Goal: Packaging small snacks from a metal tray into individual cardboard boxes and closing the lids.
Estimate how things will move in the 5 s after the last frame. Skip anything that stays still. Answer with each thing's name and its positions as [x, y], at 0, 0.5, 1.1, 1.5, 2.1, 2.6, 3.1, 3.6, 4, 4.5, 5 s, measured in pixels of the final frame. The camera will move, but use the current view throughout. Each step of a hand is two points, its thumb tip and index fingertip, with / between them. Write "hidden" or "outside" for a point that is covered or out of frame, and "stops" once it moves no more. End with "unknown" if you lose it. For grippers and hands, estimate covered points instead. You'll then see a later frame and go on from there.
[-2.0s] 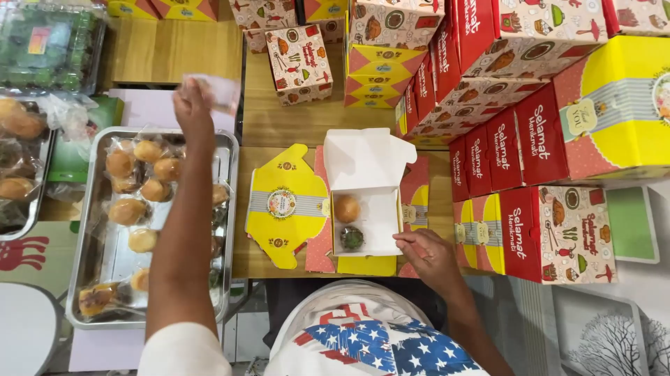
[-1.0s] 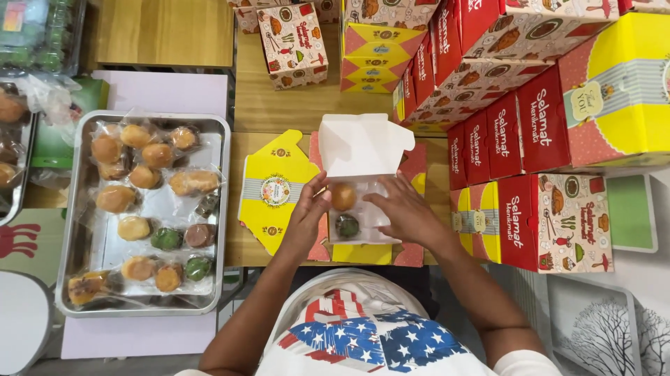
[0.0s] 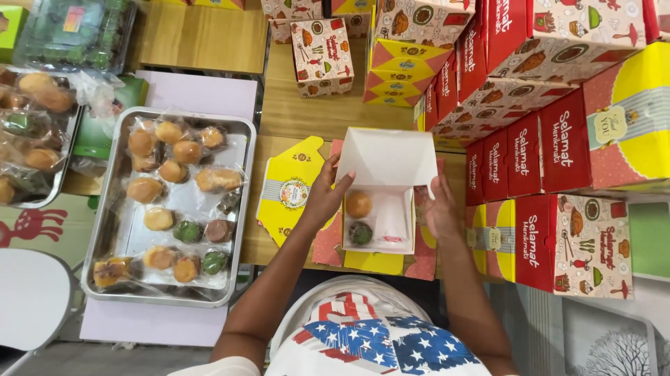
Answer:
yellow snack box with striped band: [379, 212] [383, 216] [386, 216] [380, 220] [378, 197] [376, 195] [374, 192] [374, 193] [372, 193] [366, 197] [615, 274]
left hand: [354, 172]/[341, 152] [344, 227]/[351, 192] [349, 232]/[349, 193] [350, 240]/[347, 200] [351, 222]/[340, 177] [356, 238]/[343, 192] [345, 227]/[349, 212] [348, 219]/[347, 215] [351, 218]/[339, 187] [322, 211]/[328, 188] [290, 190]/[319, 180]
right hand: [440, 178]/[428, 162] [405, 231]/[414, 199] [412, 231]/[416, 201] [401, 243]/[411, 210] [395, 221]/[412, 184] [400, 223]/[410, 190] [405, 226]/[407, 220] [405, 227]/[403, 225] [396, 202]/[403, 189] [392, 207]/[399, 190] [666, 364]/[640, 275]

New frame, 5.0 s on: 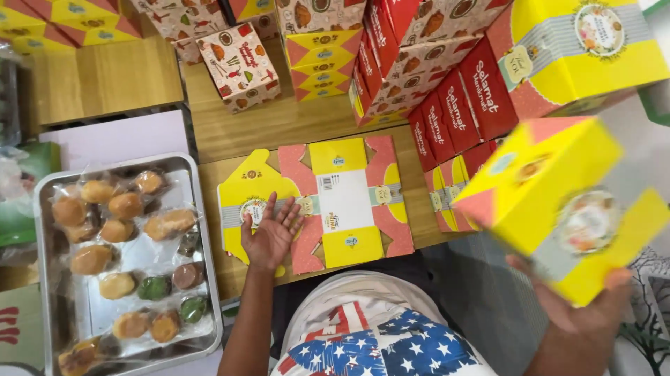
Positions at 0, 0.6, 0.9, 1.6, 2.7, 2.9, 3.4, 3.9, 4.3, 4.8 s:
yellow snack box with striped band: [560, 209] [569, 194] [571, 195] [566, 174] stops
food-patterned Selamat Menikmati box: [239, 67] [239, 67] [239, 67] [239, 67] [239, 67] [239, 65] [246, 83] [320, 182] [333, 189] [335, 196]
left hand: [249, 215]/[276, 195] [253, 216]/[277, 196] [253, 217]/[278, 196] [252, 215]/[277, 196] [260, 133]/[237, 98] [235, 97]/[229, 93] [250, 120]/[242, 117] [365, 207]/[359, 196] [319, 220]/[292, 199] [325, 236]/[307, 209]
right hand: [622, 279]/[582, 200] [602, 253]/[578, 211] [563, 267]/[633, 254] [542, 209]/[566, 213] [366, 185]/[372, 166] [366, 186]/[373, 166] [365, 186]/[371, 167] [372, 184]/[374, 170] [354, 202]/[358, 179] [351, 214]/[351, 189]

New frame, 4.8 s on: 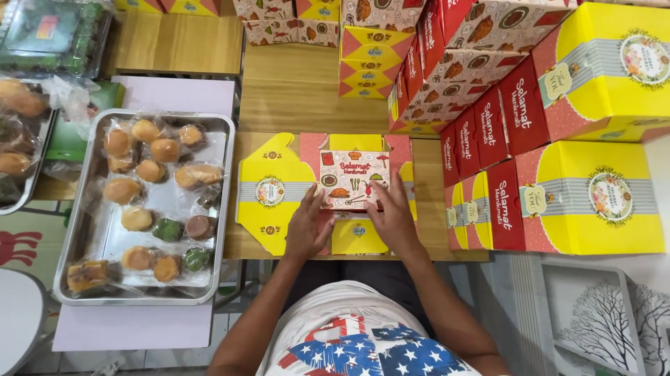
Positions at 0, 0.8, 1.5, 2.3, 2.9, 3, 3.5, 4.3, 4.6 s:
food-patterned Selamat Menikmati box: [355, 181] [355, 176] [356, 174] [354, 156] [356, 160] [356, 158] [353, 145] stops
plastic-wrapped oval golden bun: [206, 174] [206, 174] [206, 174] [206, 174] [210, 164] [226, 157] [337, 175] [368, 202] [379, 192]
left hand: [336, 219]/[325, 189] [327, 206]/[328, 193] [327, 208]/[330, 193] [280, 193]/[261, 184] [220, 171]/[209, 159] [236, 166]/[211, 155] [335, 187]/[312, 161] [353, 197]/[354, 191] [355, 204]/[354, 198]
right hand: [366, 201]/[371, 179] [353, 205]/[351, 202] [368, 158]/[364, 137] [379, 172]/[375, 155] [394, 210]/[387, 203] [391, 209]/[385, 202] [348, 196]/[354, 174] [389, 168]/[381, 161] [411, 156]/[405, 152]

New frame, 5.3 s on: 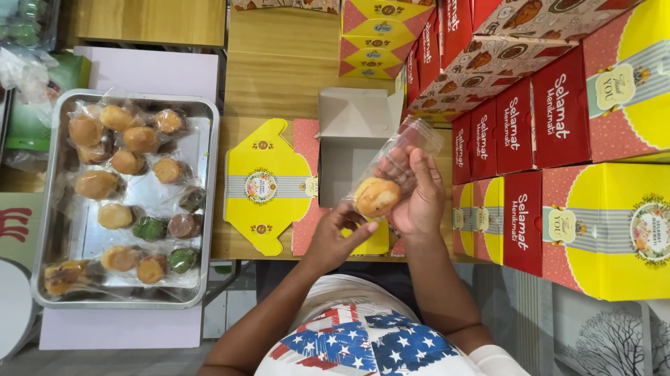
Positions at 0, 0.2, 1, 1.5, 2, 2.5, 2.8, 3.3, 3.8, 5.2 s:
plastic-wrapped oval golden bun: [377, 196] [375, 195] [362, 193] [348, 183] [345, 195] [352, 195] [352, 197] [348, 206] [340, 194] [345, 194]
left hand: [376, 229]/[367, 215] [381, 223]/[381, 214] [361, 211]/[350, 173] [349, 198]/[333, 167] [329, 190]/[317, 156] [331, 185]/[335, 178] [337, 187]/[339, 182] [359, 200]/[353, 180] [323, 169]/[329, 169] [318, 175]/[334, 178]
right hand: [418, 155]/[411, 149] [418, 154]/[411, 148] [400, 157]/[394, 154] [372, 174]/[371, 168] [368, 183]/[367, 179] [377, 177]/[393, 154] [375, 174]/[375, 165] [378, 175]/[379, 165] [362, 193]/[362, 191] [374, 176]/[373, 178]

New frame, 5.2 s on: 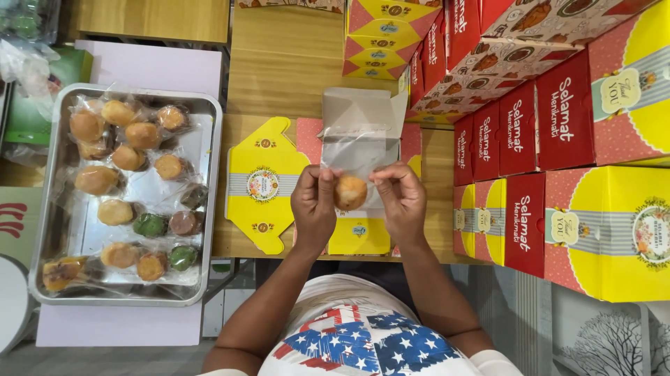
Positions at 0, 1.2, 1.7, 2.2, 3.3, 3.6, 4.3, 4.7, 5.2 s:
plastic-wrapped oval golden bun: [350, 192] [349, 219] [341, 209] [336, 206] [350, 181] [359, 167] [342, 165] stops
left hand: [323, 173]/[339, 177] [330, 235]/[325, 222] [302, 189]/[320, 189] [338, 166]/[341, 181] [324, 162]/[329, 165] [311, 171]/[304, 163] [335, 197]/[326, 174] [222, 147]/[207, 130] [168, 129]/[164, 119]
right hand: [379, 175]/[378, 176] [389, 219]/[366, 214] [345, 233]/[359, 198] [356, 211]/[355, 193] [354, 197]/[372, 158] [362, 173]/[371, 145] [350, 168]/[358, 158] [355, 172]/[360, 156] [371, 177]/[375, 162]

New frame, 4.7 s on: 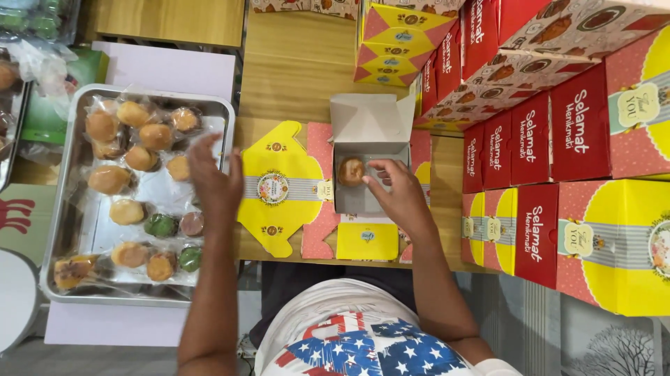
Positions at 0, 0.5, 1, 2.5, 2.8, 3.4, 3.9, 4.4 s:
plastic-wrapped small round orange cake: [184, 119] [186, 119] [293, 155] [386, 189] [387, 197] [392, 195] [394, 196] [396, 202]
left hand: [233, 152]/[220, 136] [179, 133]/[175, 123] [296, 171]/[283, 151] [362, 218]/[369, 219] [367, 204]/[362, 188] [366, 205]/[359, 202] [366, 203]/[360, 200] [357, 211]/[365, 225]
right hand: [365, 180]/[370, 163] [382, 186]/[385, 170] [351, 202]/[357, 169] [400, 189]/[388, 164] [395, 198]/[396, 169] [399, 201]/[405, 175] [400, 200]/[406, 174] [408, 198]/[405, 179]

